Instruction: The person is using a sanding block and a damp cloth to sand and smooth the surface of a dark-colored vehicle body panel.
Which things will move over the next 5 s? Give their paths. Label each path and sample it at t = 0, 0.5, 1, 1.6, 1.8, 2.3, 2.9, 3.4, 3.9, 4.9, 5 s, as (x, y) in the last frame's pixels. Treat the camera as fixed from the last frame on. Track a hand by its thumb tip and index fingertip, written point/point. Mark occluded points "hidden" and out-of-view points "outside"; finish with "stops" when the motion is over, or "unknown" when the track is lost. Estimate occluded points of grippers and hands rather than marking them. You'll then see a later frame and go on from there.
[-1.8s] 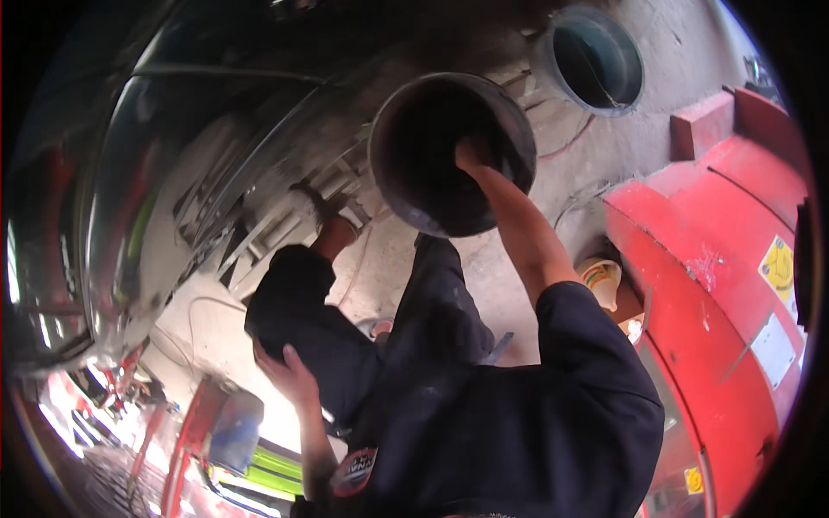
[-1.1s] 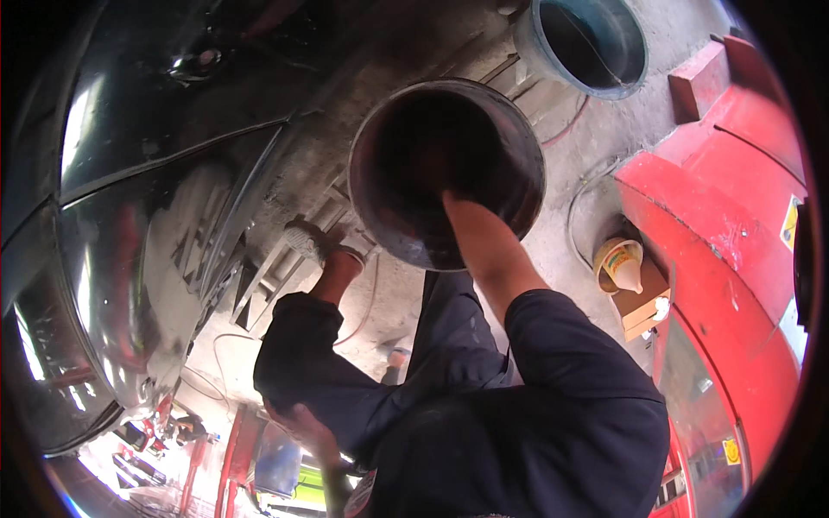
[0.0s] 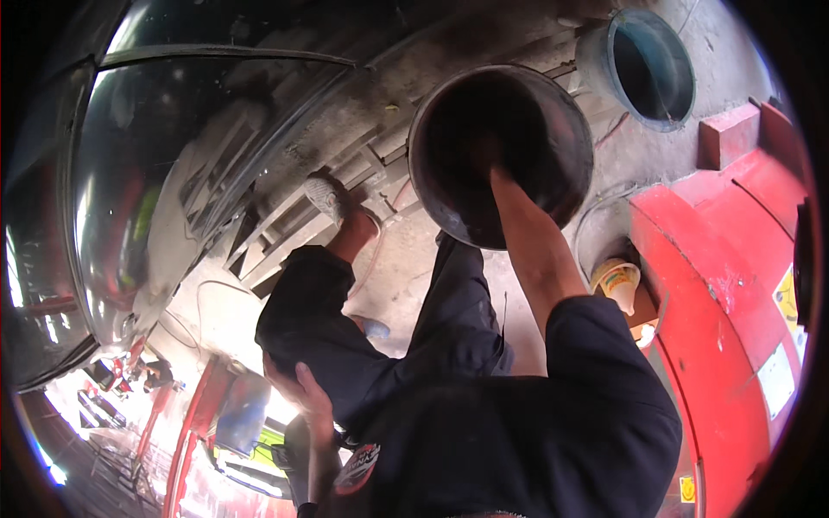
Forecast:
yellow-backed folded sandpaper: hidden (464, 181) (467, 192) (475, 201) (493, 178) hidden hidden hidden (496, 218) hidden hidden
black sanding block: hidden (507, 154) (513, 161) (467, 227) (446, 203) (441, 206) hidden hidden hidden hidden hidden
left hand: (298, 363)/(264, 352) (345, 302)/(321, 277) (457, 215)/(445, 203) (457, 214)/(442, 198) (449, 210)/(436, 193) (437, 226)/(429, 202) (480, 216)/(481, 187) (424, 255)/(423, 238) (416, 235)/(417, 220) unknown
right hand: (468, 143)/(469, 144) (493, 175)/(493, 160) (497, 178)/(494, 166) (472, 197)/(469, 189) (499, 168)/(495, 163) (476, 150)/(480, 148) (505, 187)/(505, 183) (456, 158)/(449, 156) (506, 228)/(520, 217) unknown

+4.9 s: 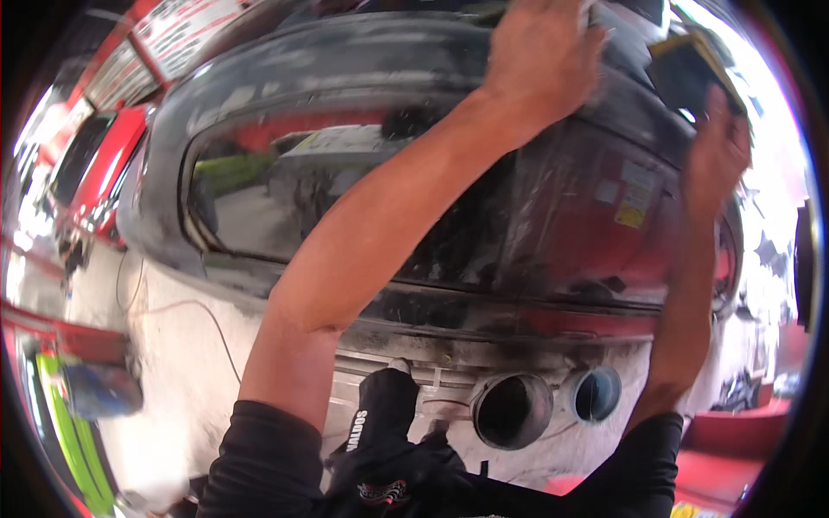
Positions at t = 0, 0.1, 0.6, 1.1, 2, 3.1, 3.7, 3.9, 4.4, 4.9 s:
yellow-backed folded sandpaper: (692, 75) (675, 43) (590, 49) (699, 109) (665, 95) (601, 53) (641, 80) (726, 165) (738, 187) (735, 178)
olive green cloth: hidden (522, 42) (508, 36) (463, 23) (452, 23) (410, 16) stops
left hand: (617, 57)/(604, 13) (578, 64)/(564, 27) (535, 32)/(531, 14) (498, 5)/outside outside outside outside outside unknown
right hand: (710, 83)/(710, 84) (685, 51)/(684, 57) (601, 68)/(600, 42) (700, 116)/(701, 106) (664, 104)/(670, 102) (603, 65)/(610, 54) (647, 92)/(658, 85) (719, 161)/(719, 166) (722, 171)/(720, 189) (727, 182)/(727, 186)

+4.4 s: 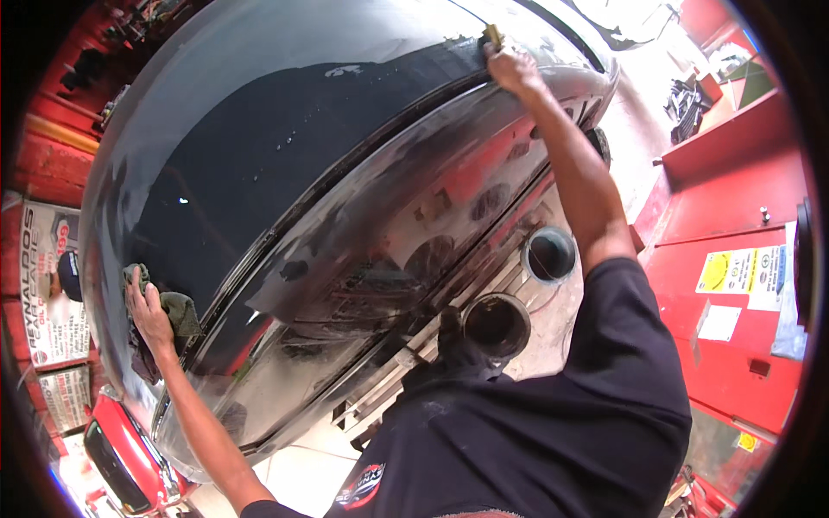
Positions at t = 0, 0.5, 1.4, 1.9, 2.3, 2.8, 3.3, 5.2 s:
yellow-backed folded sandpaper: (492, 41) (480, 42) (189, 260) (308, 111) (244, 176) (372, 68) (384, 58) (576, 269)
olive green cloth: (162, 311) (163, 311) (166, 299) (170, 303) (166, 312) (272, 133) (166, 318) hidden
right hand: (458, 53)/(474, 61) (473, 61)/(478, 56) (213, 264)/(213, 235) (312, 139)/(312, 111) (256, 209)/(250, 177) (365, 85)/(366, 59) (374, 75)/(381, 52) (577, 270)/(573, 265)

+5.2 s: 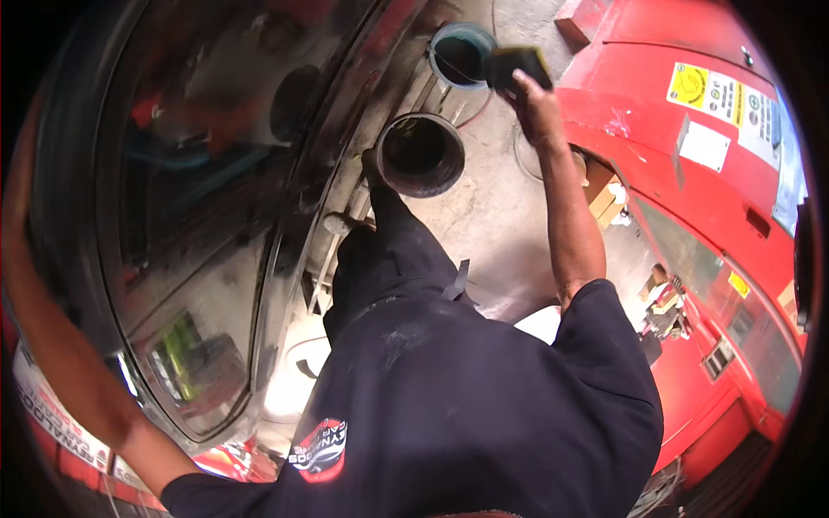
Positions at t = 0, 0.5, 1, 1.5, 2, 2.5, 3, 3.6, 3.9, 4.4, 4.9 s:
yellow-backed folded sandpaper: (516, 70) (462, 178) (425, 201) (380, 205) (368, 195) (361, 180) (388, 166) (395, 171) (405, 167) (423, 160) (448, 150)
right hand: (517, 71)/(508, 64) (462, 185)/(463, 182) (437, 211)/(433, 200) (394, 204)/(391, 191) (435, 151)/(432, 136) (414, 170)/(417, 158) (388, 173)/(403, 149) (393, 183)/(395, 163) (409, 174)/(409, 159) (416, 145)/(418, 133) (447, 147)/(449, 135)

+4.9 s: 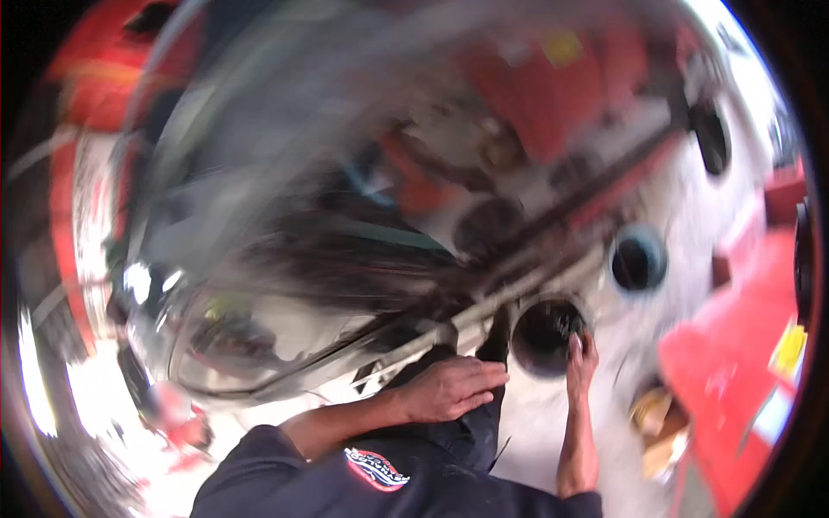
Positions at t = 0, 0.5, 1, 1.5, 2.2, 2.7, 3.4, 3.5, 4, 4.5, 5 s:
yellow-backed folded sandpaper: (574, 339) (97, 248) (120, 230) (120, 146) (122, 227) (125, 91) (111, 141) (111, 114) (116, 205) (116, 140) (118, 110)
olive green cloth: hidden (112, 292) (107, 246) (106, 230) (103, 231) (92, 234) stops
left hand: (489, 398)/(504, 378) (117, 286)/(98, 285) (105, 247)/(101, 249) (106, 211)/(98, 212) (102, 218)/(98, 217) (101, 219)/(87, 220) (100, 227)/(91, 223) (97, 220)/(90, 215) (103, 223)/(94, 220) stops
right hand: (575, 336)/(582, 326) (128, 287)/(84, 238) (129, 236)/(112, 226) (126, 148)/(116, 147) (132, 231)/(117, 232) (123, 96)/(121, 92) (115, 142)/(108, 142) (111, 116)/(109, 113) (123, 204)/(111, 208) (116, 141)/(114, 139) (120, 111)/(118, 112)

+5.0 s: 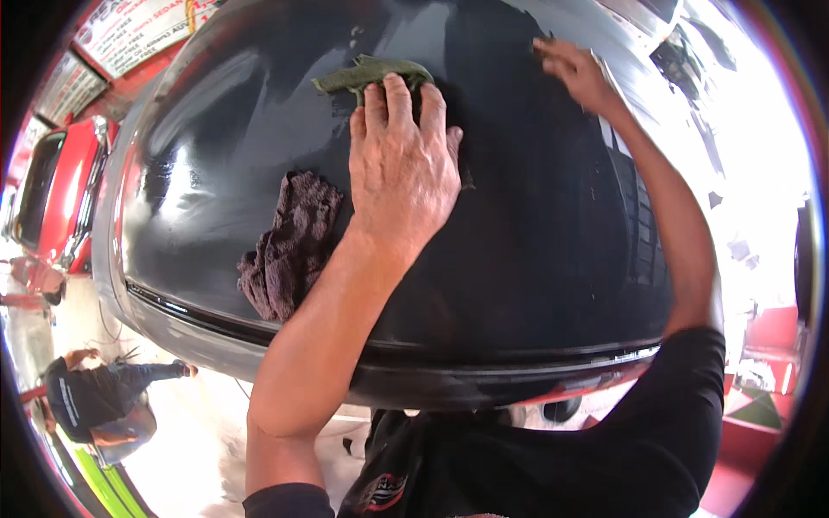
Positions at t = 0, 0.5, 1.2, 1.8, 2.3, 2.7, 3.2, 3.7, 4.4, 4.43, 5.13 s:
yellow-backed folded sandpaper: (541, 49) (557, 243) (551, 159) (565, 23) (597, 195) (545, 13) (606, 148) (600, 178) (566, 105) (583, 147) (573, 49)
olive green cloth: (385, 88) (394, 89) (379, 90) (406, 90) (389, 88) (392, 88) (404, 96) (403, 96) (376, 107) (385, 101) (400, 102)
left hand: (448, 128)/(427, 83) (458, 124)/(435, 82) (449, 125)/(425, 82) (477, 144)/(454, 90) (456, 129)/(429, 82) (459, 146)/(435, 92) (485, 158)/(434, 90) (479, 144)/(433, 81) (455, 150)/(407, 91) (462, 148)/(416, 87) (474, 153)/(431, 89)
right hand: (547, 59)/(532, 42) (566, 271)/(554, 241) (561, 181)/(546, 151) (560, 28)/(563, 17) (604, 214)/(592, 186) (547, 22)/(545, 12) (608, 166)/(603, 138) (603, 199)/(595, 173) (570, 117)/(558, 98) (586, 159)/(574, 135) (585, 66)/(580, 53)

